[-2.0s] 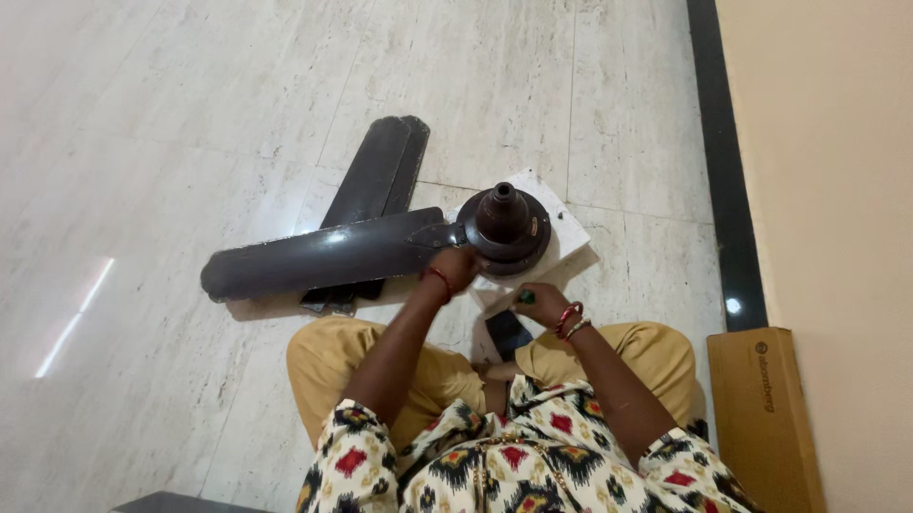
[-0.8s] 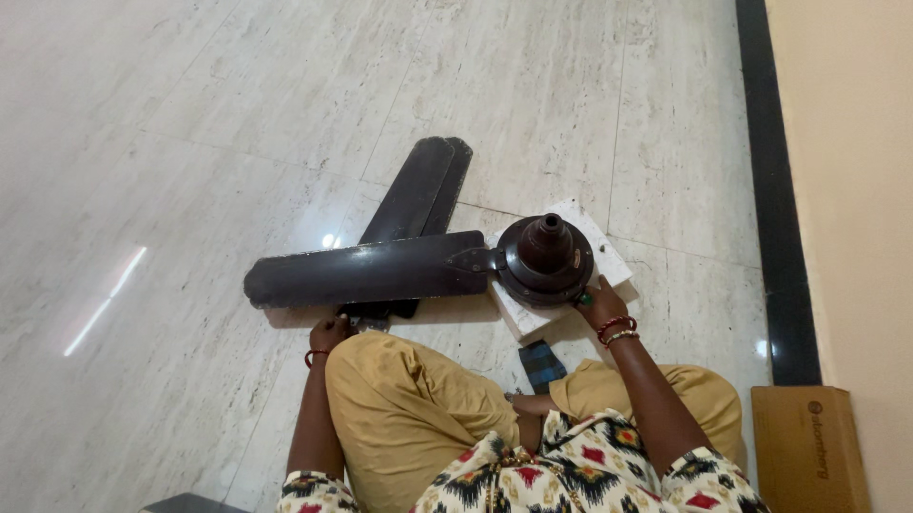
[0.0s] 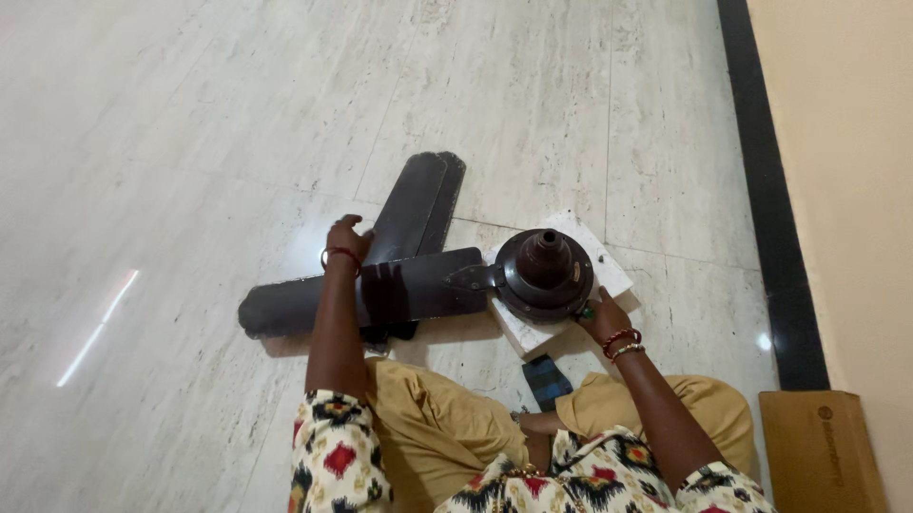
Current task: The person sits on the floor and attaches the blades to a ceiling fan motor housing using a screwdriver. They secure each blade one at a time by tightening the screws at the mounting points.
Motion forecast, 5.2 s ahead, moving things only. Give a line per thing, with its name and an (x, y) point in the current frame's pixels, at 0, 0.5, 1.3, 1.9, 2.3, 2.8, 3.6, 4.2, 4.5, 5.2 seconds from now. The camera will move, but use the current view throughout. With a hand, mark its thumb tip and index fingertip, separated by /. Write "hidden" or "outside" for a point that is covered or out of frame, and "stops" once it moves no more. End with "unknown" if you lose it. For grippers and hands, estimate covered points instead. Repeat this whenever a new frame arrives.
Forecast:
dark brown fan blade: (399, 234) (390, 228) (381, 144) (216, 192) (315, 242) (349, 225) (351, 239) (373, 233) (341, 239) (293, 217)
green-handled screwdriver: (586, 313) (589, 315) (589, 318) (589, 307) (607, 305) (609, 313) (609, 317) (605, 314) (604, 314) (567, 322)
left hand: (373, 231)/(357, 218) (384, 269)/(352, 243) (366, 183)/(342, 184) (277, 222)/(275, 212) (336, 266)/(336, 258) (375, 266)/(378, 252) (370, 277)/(376, 259) (386, 274)/(393, 259) (358, 274)/(362, 267) (324, 256)/(327, 248)
right hand: (574, 318)/(585, 301) (576, 319)/(586, 305) (576, 322)/(584, 310) (575, 313)/(585, 301) (590, 303)/(597, 300) (593, 313)/(594, 305) (593, 312)/(598, 308) (589, 314)/(593, 306) (591, 312)/(592, 304) (553, 321)/(555, 312)

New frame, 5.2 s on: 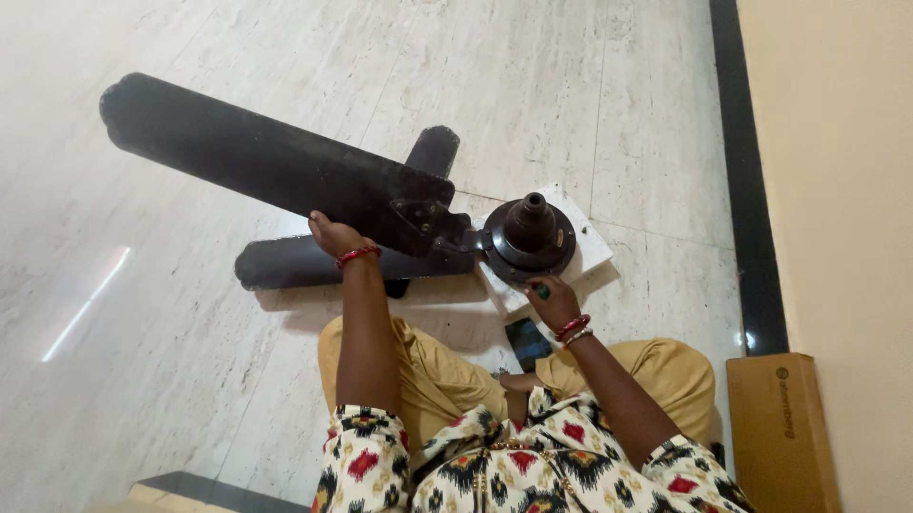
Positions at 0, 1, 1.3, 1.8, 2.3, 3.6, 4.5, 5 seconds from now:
dark brown fan blade: (280, 164) (326, 163) (321, 154) (306, 152) (309, 160) (281, 165) (282, 159) (307, 175)
fan motor housing with one attached blade: (528, 241) (528, 241) (528, 241) (528, 241) (512, 252) (543, 258) (527, 235) (520, 215)
green-handled screwdriver: (541, 291) (559, 264) (534, 217) (556, 212) (543, 212) (599, 275) (506, 279) (516, 261)
white foam block: (546, 258) (546, 258) (546, 258) (546, 258) (527, 270) (556, 283) (539, 267) (531, 256)
left hand: (310, 213)/(313, 208) (327, 208)/(341, 202) (325, 207)/(338, 202) (315, 206)/(328, 198) (317, 211)/(329, 204) (306, 212)/(309, 205) (309, 212)/(316, 202) (323, 218)/(329, 212)
right hand: (527, 289)/(531, 281) (545, 261)/(549, 248) (519, 231)/(522, 205) (535, 220)/(543, 209) (521, 214)/(544, 225) (579, 276)/(595, 277) (513, 276)/(508, 272) (504, 261)/(509, 256)

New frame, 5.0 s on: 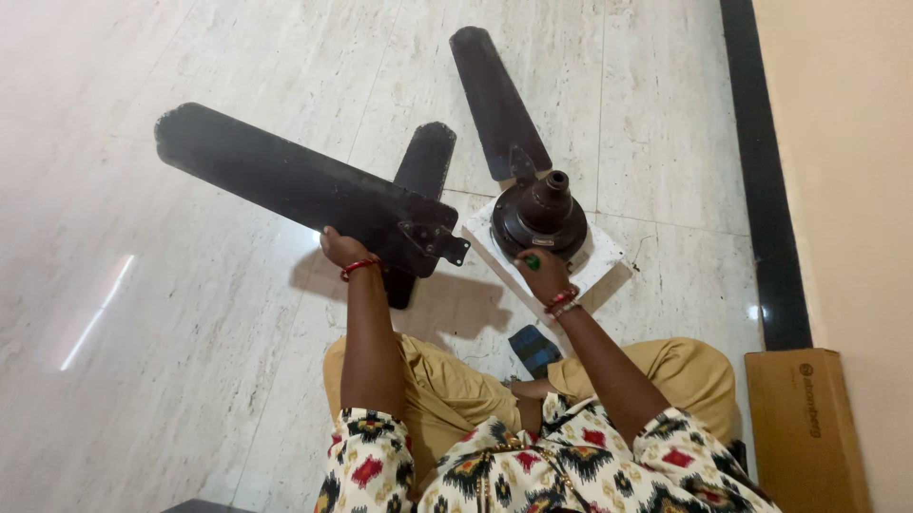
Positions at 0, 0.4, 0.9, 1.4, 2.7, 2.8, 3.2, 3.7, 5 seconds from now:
dark brown fan blade: (307, 187) (331, 195) (339, 211) (291, 192) (289, 189) (289, 191) (310, 182) (316, 180) (295, 179)
green-handled screwdriver: (531, 262) (551, 285) (598, 241) (612, 245) (581, 284) (580, 284) (581, 279) hidden (553, 281)
white foam block: (546, 256) (552, 266) (549, 259) (548, 255) (518, 289) stops
left hand: (327, 230)/(333, 223) (353, 227)/(361, 224) (345, 236)/(349, 228) (313, 228)/(317, 216) (337, 230)/(339, 226) (337, 229)/(336, 221) (359, 222)/(361, 220) (362, 215)/(365, 213) (340, 226)/(335, 222)
right hand: (517, 263)/(523, 257) (530, 286)/(530, 282) (583, 242)/(590, 229) (589, 251)/(619, 265) (563, 289)/(577, 294) (566, 288)/(572, 287) (570, 283)/(569, 275) (487, 283)/(486, 250) (533, 283)/(539, 275)

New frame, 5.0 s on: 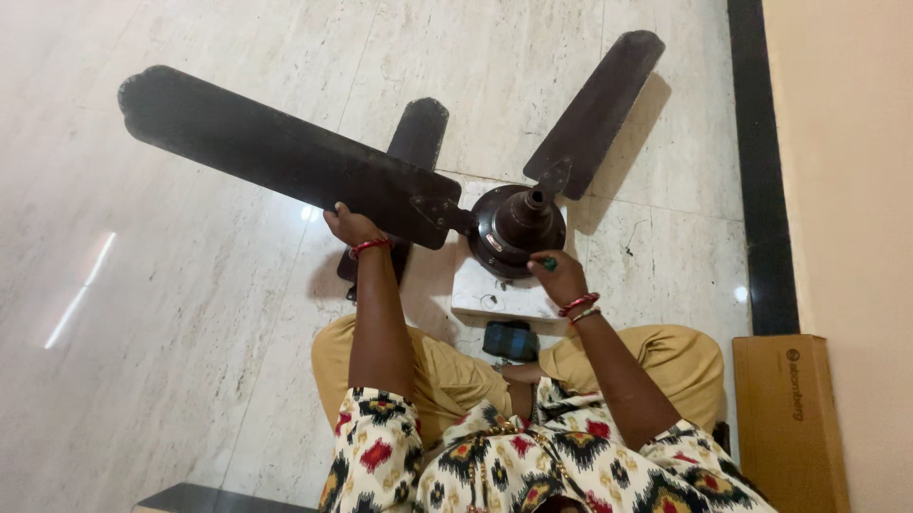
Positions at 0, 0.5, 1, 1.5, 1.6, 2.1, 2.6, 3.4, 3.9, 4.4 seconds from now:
dark brown fan blade: (290, 155) (288, 151) (309, 158) (298, 162) (302, 162) (314, 165) stops
green-handled screwdriver: (548, 264) (548, 208) (574, 242) (573, 248) (571, 251) (567, 258) stops
left hand: (335, 204)/(331, 200) (338, 205)/(339, 200) (354, 201)/(352, 199) (341, 204)/(337, 205) (341, 202)/(341, 202) (347, 204)/(351, 198) (346, 205)/(348, 202) stops
right hand: (528, 265)/(535, 258) (520, 217)/(552, 196) (555, 236)/(567, 223) (560, 244)/(560, 229) (558, 246)/(558, 233) (553, 252)/(555, 243) (553, 255)/(555, 247) stops

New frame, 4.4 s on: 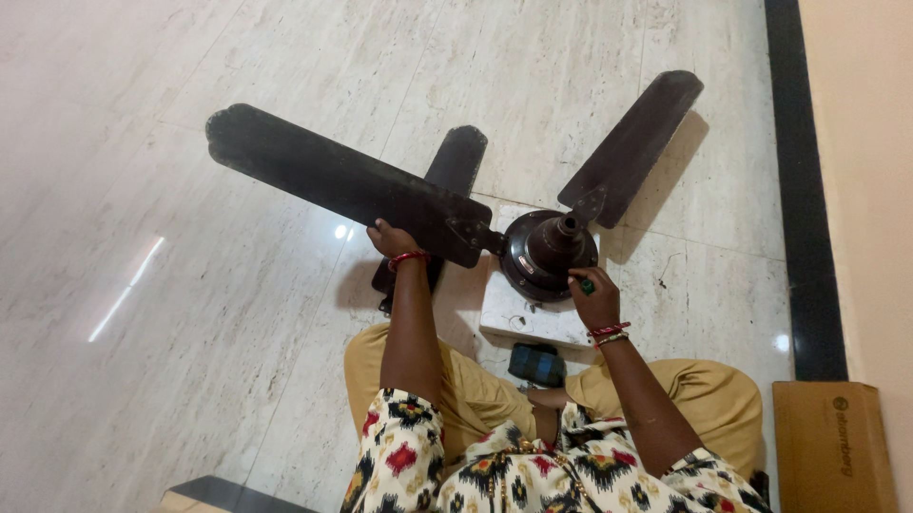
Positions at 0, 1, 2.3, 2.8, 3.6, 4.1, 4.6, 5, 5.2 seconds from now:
dark brown fan blade: (349, 184) (353, 186) (354, 187) (357, 188) (360, 193) (358, 193) (366, 191) stops
green-handled screwdriver: (585, 285) (585, 285) (583, 285) (579, 284) (538, 251) (494, 278) hidden hidden hidden
right hand: (572, 279)/(572, 272) (571, 280)/(571, 271) (568, 279)/(570, 271) (563, 280)/(567, 272) (527, 251)/(524, 243) (496, 282)/(491, 264) (497, 296)/(494, 270) (494, 299)/(501, 299) (495, 298)/(500, 291)

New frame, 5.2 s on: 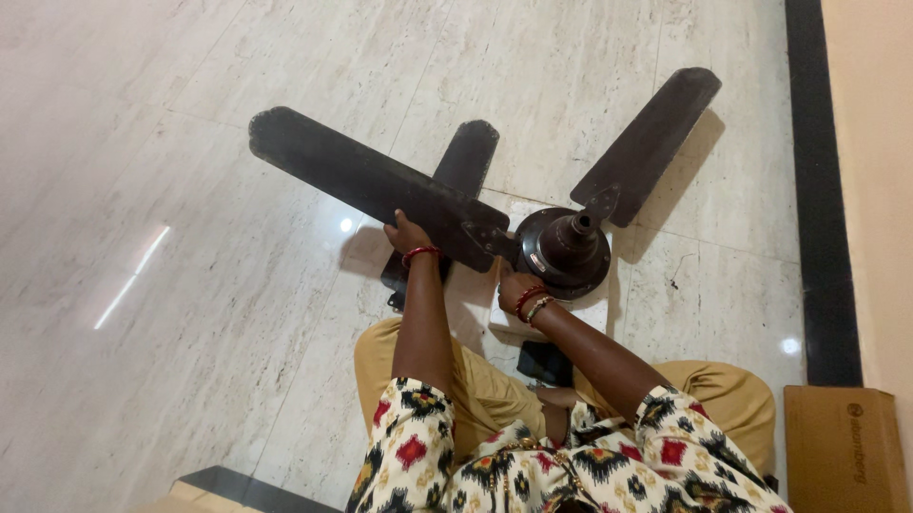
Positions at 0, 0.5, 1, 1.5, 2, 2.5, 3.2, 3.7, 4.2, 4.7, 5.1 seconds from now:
dark brown fan blade: (379, 187) (383, 185) (385, 182) (374, 175) (374, 192) (378, 202) (380, 209) stops
green-handled screwdriver: hidden hidden hidden (523, 204) hidden hidden hidden hidden (517, 175) hidden hidden
left hand: (396, 210)/(395, 217) (403, 211)/(403, 215) (397, 214)/(405, 217) (385, 214)/(396, 213) (391, 226)/(399, 228) (394, 233)/(402, 235) stops
right hand: (505, 294)/(510, 287) (508, 292)/(510, 275) (506, 284)/(505, 282) (525, 216)/(522, 210) (517, 222)/(512, 222) (520, 236)/(517, 235) (519, 247)/(518, 245) (522, 252)/(520, 248) (516, 183)/(512, 179) (515, 229)/(507, 225) (515, 248)/(514, 251)

